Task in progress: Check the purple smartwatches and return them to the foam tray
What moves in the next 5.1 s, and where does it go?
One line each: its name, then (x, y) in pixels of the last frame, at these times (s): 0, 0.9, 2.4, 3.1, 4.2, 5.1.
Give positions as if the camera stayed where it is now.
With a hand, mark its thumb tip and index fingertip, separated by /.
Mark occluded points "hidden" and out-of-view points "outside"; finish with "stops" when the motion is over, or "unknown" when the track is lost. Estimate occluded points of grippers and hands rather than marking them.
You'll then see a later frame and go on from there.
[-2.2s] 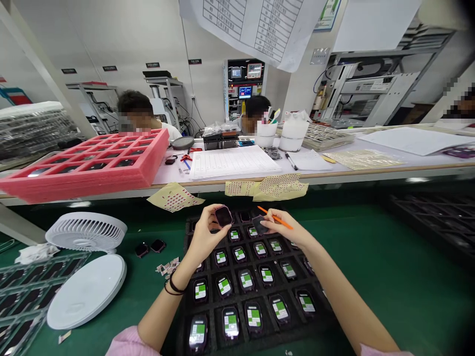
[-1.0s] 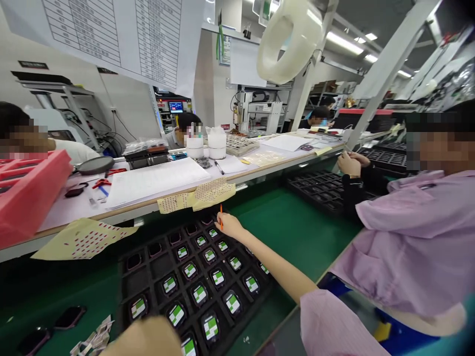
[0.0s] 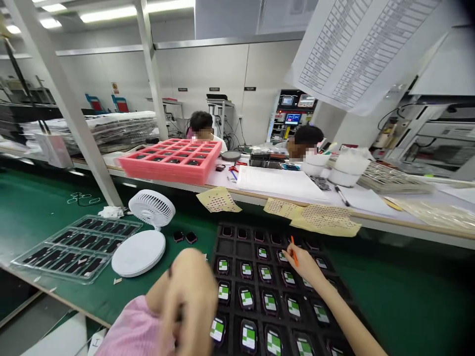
orange stick tool: (294, 251) (283, 240) (303, 243) (298, 235) (301, 243) (303, 244)
purple smartwatch: (263, 253) (262, 245) (268, 238) (270, 234) (266, 234) (266, 234)
purple smartwatch: (282, 255) (281, 250) (288, 245) stops
left hand: (256, 330)/(261, 295) (262, 255)/(263, 242) (272, 232)/(272, 231) (274, 247)/(278, 226) (270, 234)/(271, 227) (272, 239)/(270, 227)
right hand: (284, 249)/(289, 256) (281, 240)/(276, 242) (289, 242)/(284, 235) (295, 239)/(286, 234) (288, 245)/(282, 235) (287, 247)/(284, 235)

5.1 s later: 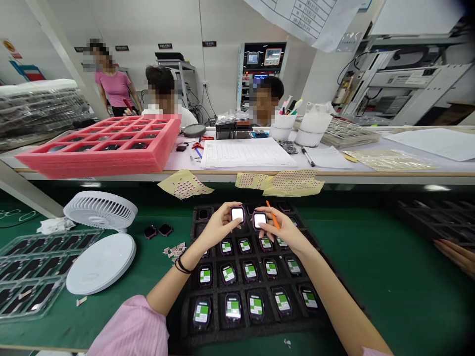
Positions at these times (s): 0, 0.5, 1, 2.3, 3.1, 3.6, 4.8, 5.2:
purple smartwatch: (260, 220) (265, 223) (265, 223) (261, 222) (259, 221) (260, 222) (269, 223) (266, 220)
right hand: (259, 223)/(255, 211) (262, 215)/(259, 216) (261, 215)/(258, 215) (261, 216)/(256, 212) (261, 218)/(254, 212) (257, 230)/(254, 213) (263, 213)/(261, 216) (260, 219)/(259, 214)

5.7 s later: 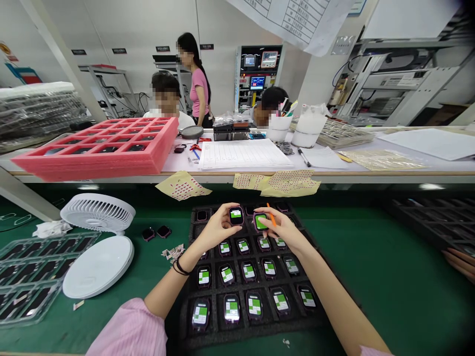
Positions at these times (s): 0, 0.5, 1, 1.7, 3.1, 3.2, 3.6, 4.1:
orange stick tool: (272, 217) (272, 219) (263, 225) (263, 230) (308, 244) (308, 247) (309, 247) (304, 253)
purple smartwatch: (235, 216) (241, 221) (244, 232) (248, 239) (246, 234) stops
purple smartwatch: (260, 222) (257, 224) (251, 229) (255, 236) (254, 233) stops
left hand: (243, 227)/(239, 207) (246, 232)/(246, 212) (248, 239)/(254, 222) (254, 247)/(261, 226) (249, 244)/(254, 219) stops
right hand: (258, 219)/(254, 212) (259, 215)/(251, 213) (249, 234)/(244, 215) (254, 244)/(243, 225) (310, 232)/(283, 241) (307, 234)/(282, 241) (308, 234)/(280, 243) (299, 240)/(271, 244)

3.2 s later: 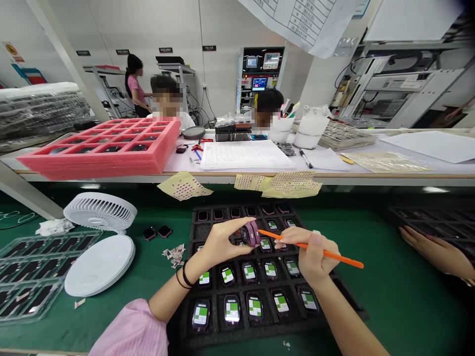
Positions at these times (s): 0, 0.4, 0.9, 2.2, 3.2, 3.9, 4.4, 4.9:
orange stick tool: (310, 248) (311, 248) (305, 254) (274, 224) (273, 227) (229, 219) (266, 205) (292, 212)
purple smartwatch: (249, 234) (249, 234) (250, 233) (246, 224) (231, 222) (201, 231) stops
purple smartwatch: (255, 233) (255, 233) (256, 232) (260, 226) (255, 229) (220, 231) stops
left hand: (250, 245)/(256, 220) (250, 245)/(255, 219) (249, 245)/(255, 220) (254, 237)/(249, 213) (236, 219)/(238, 208) (205, 223)/(206, 221) (219, 223)/(221, 225) (275, 231)/(271, 219)
right hand: (309, 235)/(283, 242) (310, 235)/(282, 244) (301, 241)/(273, 245) (263, 223)/(274, 231) (256, 227)/(272, 235) (221, 223)/(229, 224) (259, 207)/(261, 212) (293, 213)/(288, 215)

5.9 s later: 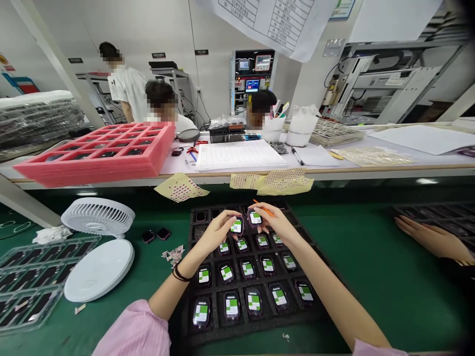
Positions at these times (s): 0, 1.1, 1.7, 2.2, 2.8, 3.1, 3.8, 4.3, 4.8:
right hand: (253, 210)/(248, 209) (254, 215)/(247, 211) (256, 213)/(249, 210) (252, 222)/(247, 209) (253, 218)/(248, 210) (252, 222)/(248, 209) (253, 214)/(250, 215) stops

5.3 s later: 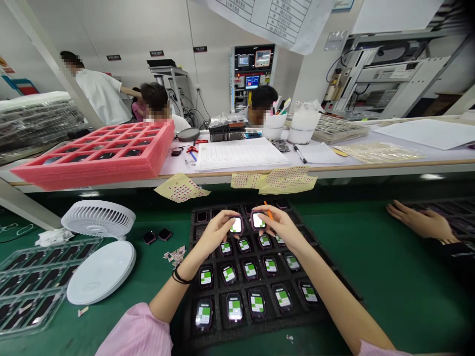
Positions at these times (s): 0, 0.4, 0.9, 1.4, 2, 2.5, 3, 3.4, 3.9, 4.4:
orange stick tool: (269, 212) (267, 213) (268, 213) (268, 214) (264, 215) (265, 215) (266, 215) (260, 217) (257, 221) (260, 223)
purple smartwatch: (235, 224) (236, 226) (234, 224) (233, 230) (236, 218) (236, 218) (233, 219) (242, 229) (240, 233) (246, 238)
purple smartwatch: (258, 220) (258, 221) (260, 221) (261, 224) (253, 219) (253, 219) (258, 220) (254, 225) (248, 229) (253, 236)
left hand: (239, 218)/(239, 216) (243, 224)/(241, 219) (243, 226)/(238, 217) (242, 221)/(239, 222) (239, 225)/(238, 207) (242, 231)/(238, 208) (241, 230)/(236, 211) (246, 237)/(246, 218) (243, 239)/(250, 220) (248, 244)/(255, 225)
right hand: (257, 214)/(252, 212) (254, 221)/(252, 213) (254, 220)/(254, 214) (254, 219)/(254, 217) (255, 226)/(248, 209) (256, 226)/(248, 209) (255, 220)/(249, 210) (253, 216)/(245, 213) (247, 233)/(240, 217) (252, 241)/(243, 226)

